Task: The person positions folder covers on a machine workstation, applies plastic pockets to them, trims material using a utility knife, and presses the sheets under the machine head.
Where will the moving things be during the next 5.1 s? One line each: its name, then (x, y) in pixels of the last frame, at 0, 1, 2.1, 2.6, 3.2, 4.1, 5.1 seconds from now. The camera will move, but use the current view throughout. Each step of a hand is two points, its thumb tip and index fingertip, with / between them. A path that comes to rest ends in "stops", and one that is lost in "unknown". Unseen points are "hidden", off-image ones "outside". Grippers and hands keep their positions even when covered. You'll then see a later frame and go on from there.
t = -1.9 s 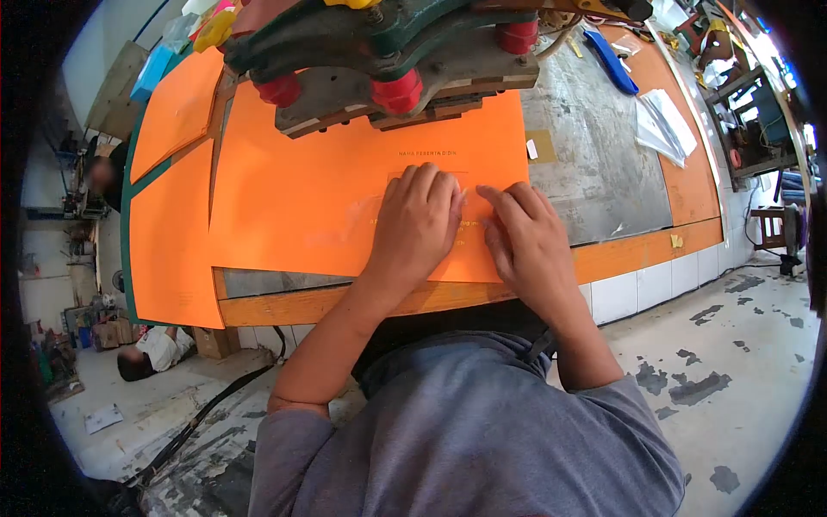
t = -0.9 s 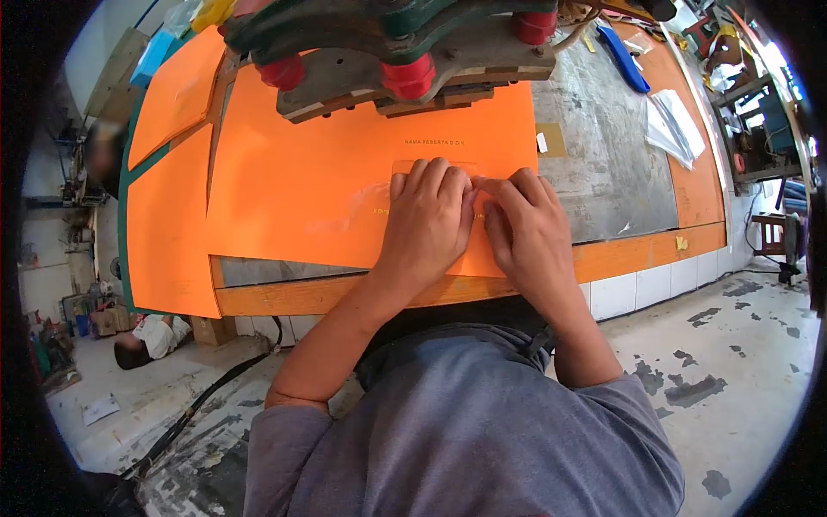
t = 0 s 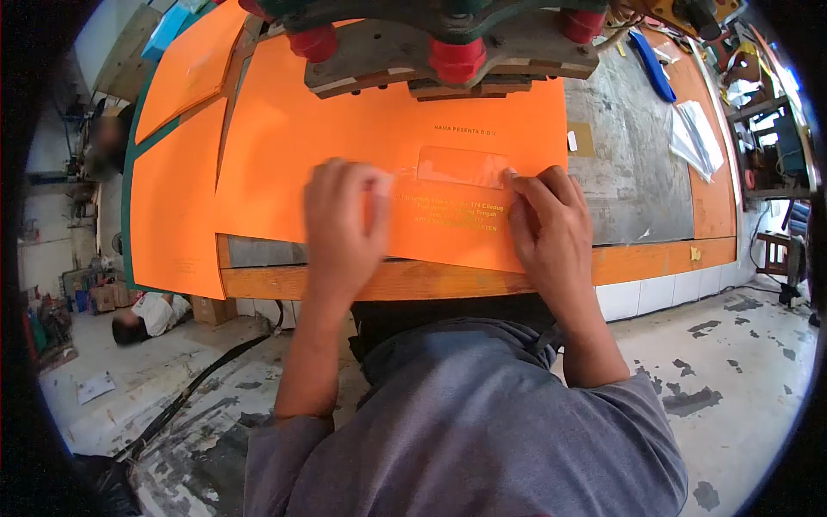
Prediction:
blue utility knife: (651, 66) (651, 66) (651, 66) (651, 66) (695, 107) (470, 228) (466, 217)
thin clear plastic strip: (403, 174) (358, 177) (417, 172) (418, 165) stops
left hand: (381, 180)/(369, 180) (317, 165)/(311, 173) (408, 174)/(397, 172) (413, 163)/(401, 167) stops
right hand: (519, 205)/(513, 175) (520, 209)/(513, 177) (524, 210)/(520, 181) (651, 75)/(664, 64) (691, 116)/(702, 105) (501, 252)/(495, 209) (497, 246)/(489, 197)

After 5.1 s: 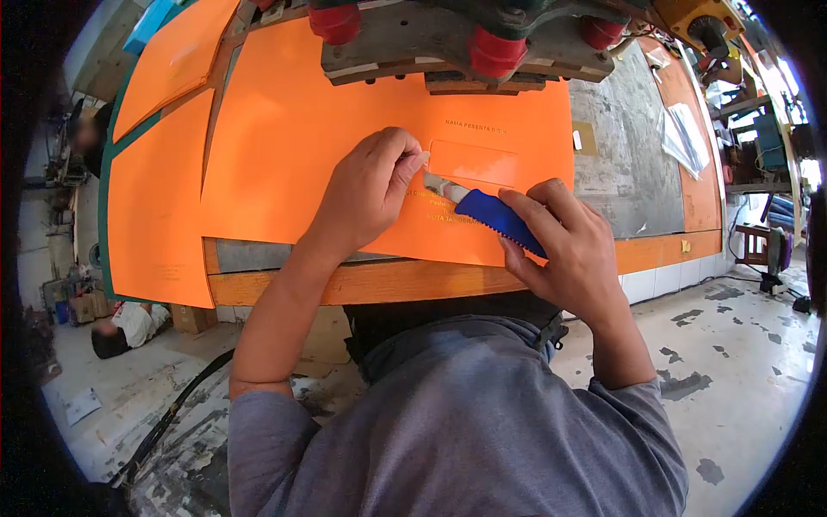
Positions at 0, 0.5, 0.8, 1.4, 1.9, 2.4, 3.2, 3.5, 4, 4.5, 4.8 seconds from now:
blue utility knife: (490, 213) (489, 213) (488, 211) (491, 209) (492, 205) (491, 204) (491, 204) (499, 196) (575, 215) (686, 95) (648, 54)
thin clear plastic strip: (425, 158) (425, 157) (424, 157) (424, 156) (423, 156) (423, 156) (422, 155) (420, 155) (423, 161) (432, 176) (430, 196)
left hand: (423, 158)/(408, 157) (421, 155)/(407, 156) (420, 154)/(407, 156) (419, 153)/(408, 154) (419, 152)/(407, 155) (418, 151)/(407, 155) (417, 150)/(406, 157) (415, 149)/(404, 155) (400, 152)/(401, 158) (423, 170)/(417, 173) (425, 184)/(421, 185)
right hand: (513, 242)/(507, 194) (511, 243)/(508, 194) (511, 243)/(508, 192) (513, 240)/(512, 191) (511, 237)/(512, 189) (512, 235)/(513, 189) (513, 234)/(513, 189) (519, 229)/(517, 184) (591, 243)/(591, 199) (688, 110)/(687, 108) (644, 57)/(654, 59)

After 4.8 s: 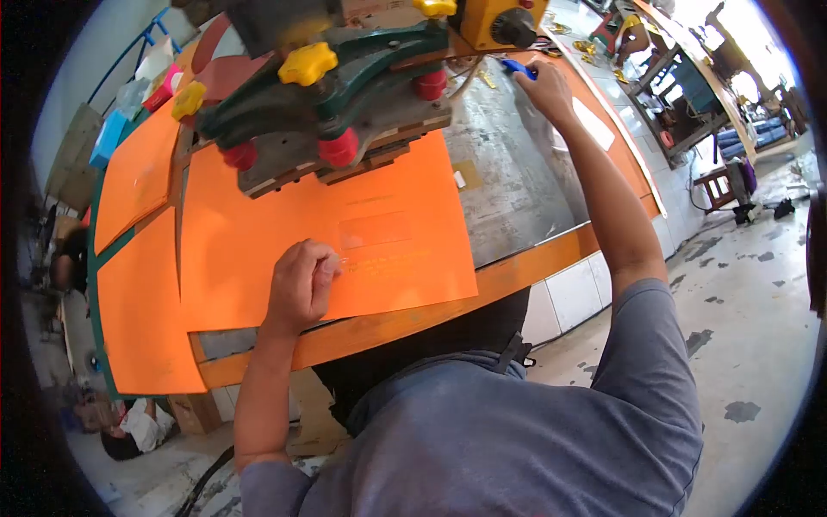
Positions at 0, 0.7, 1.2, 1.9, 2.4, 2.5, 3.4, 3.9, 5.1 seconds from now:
orange folder cover with clear pocket: (314, 233) (314, 233) (314, 233) (314, 233) (314, 233) (314, 233) (314, 233) (305, 234) (251, 238)
thin clear plastic strip: (340, 265) (377, 301) (373, 317) hidden hidden hidden hidden hidden hidden
left hand: (333, 257)/(331, 258) (369, 301)/(364, 296) (374, 323)/(360, 305) (378, 280)/(371, 231) (339, 267)/(334, 237) (348, 270)/(337, 230) (324, 265)/(307, 228) (188, 240)/(157, 255) (122, 256)/(116, 255)
right hand: (516, 73)/(528, 69) (477, 215)/(477, 197) (378, 325)/(384, 310) (436, 274)/(429, 219) (407, 289)/(416, 220) (405, 289)/(417, 220) (405, 286)/(419, 222) (433, 271)/(426, 236) (443, 268)/(432, 235)

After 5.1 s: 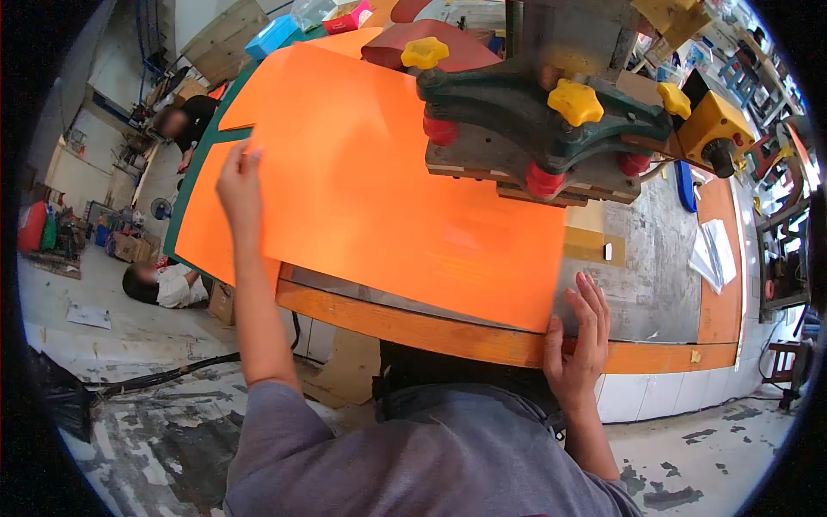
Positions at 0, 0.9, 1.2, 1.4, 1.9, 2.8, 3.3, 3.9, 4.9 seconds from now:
orange folder cover with clear pocket: (390, 196) (281, 127) (298, 103) (294, 92) (301, 80) (300, 71) (297, 75) (301, 71) (295, 84)
orange folder cover with printed text: (207, 220) (207, 220) (207, 220) (207, 220) (207, 220) (207, 220) (207, 220) (207, 220) (247, 204)
left hand: (256, 149)/(248, 144) (289, 173)/(265, 162) (296, 137)/(279, 123) (302, 115)/(290, 103) (312, 97)/(299, 84) (331, 98)/(316, 84) (313, 90)/(307, 86) (306, 90)/(290, 81) (282, 218)/(268, 211)
right hand: (560, 323)/(570, 292) (557, 322)/(565, 293) (561, 322)/(568, 294) (558, 327)/(568, 299) (552, 328)/(560, 303) stops

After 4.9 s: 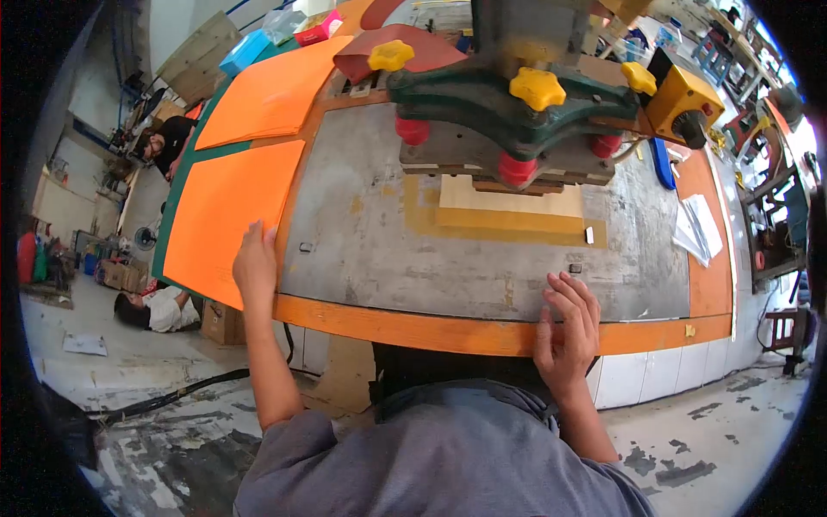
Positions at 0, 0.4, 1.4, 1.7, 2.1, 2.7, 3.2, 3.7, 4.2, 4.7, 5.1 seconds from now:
orange folder cover with printed text: (230, 217) (222, 205) (247, 198) (303, 210) (366, 235) (446, 253) (466, 253) (465, 245) (428, 179) (411, 186) (412, 189)
left hand: (266, 231)/(252, 225) (240, 221)/(236, 223) (261, 233)/(268, 212) (376, 255)/(395, 231) (482, 294)/(497, 268) (547, 368)/(569, 334) (338, 176)/(316, 163) (329, 164)/(327, 165) (304, 110)/(304, 117) stops
right hand: (547, 312)/(547, 294) (547, 312)/(547, 295) (547, 314)/(548, 296) (546, 315)/(547, 297) (547, 314)/(550, 295) (587, 273)/(608, 240) (605, 222)/(609, 204) (603, 193)/(601, 185) (578, 142)/(580, 120) (568, 140)/(572, 115) (567, 140)/(572, 113)

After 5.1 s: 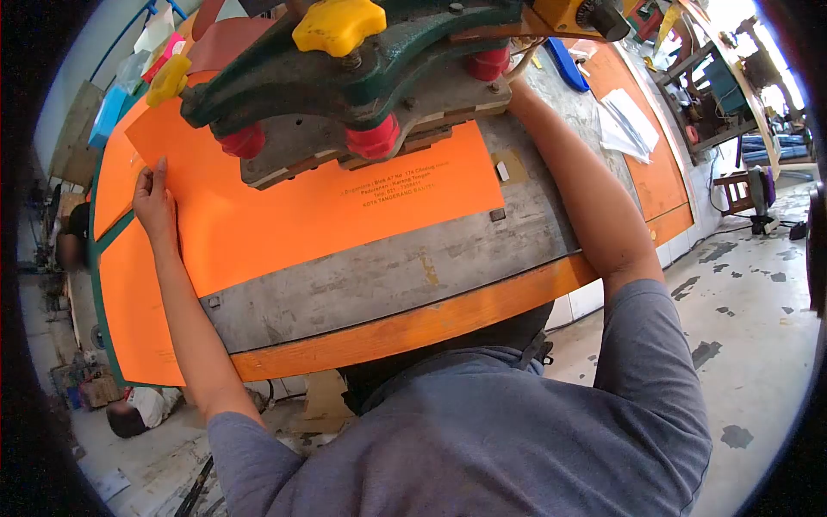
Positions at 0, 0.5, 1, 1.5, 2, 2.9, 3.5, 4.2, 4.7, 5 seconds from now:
orange folder cover with printed text: (300, 185) (302, 184) (305, 184) (305, 184) (305, 181) (305, 181) (314, 177) (304, 176) (313, 173) (312, 176)
left hand: (159, 159)/(162, 162) (162, 162)/(165, 160) (164, 163)/(162, 158) (171, 168)/(164, 159) (167, 167)/(161, 156) (163, 167)/(155, 159) (168, 168)/(166, 162) (173, 187)/(168, 175) stops

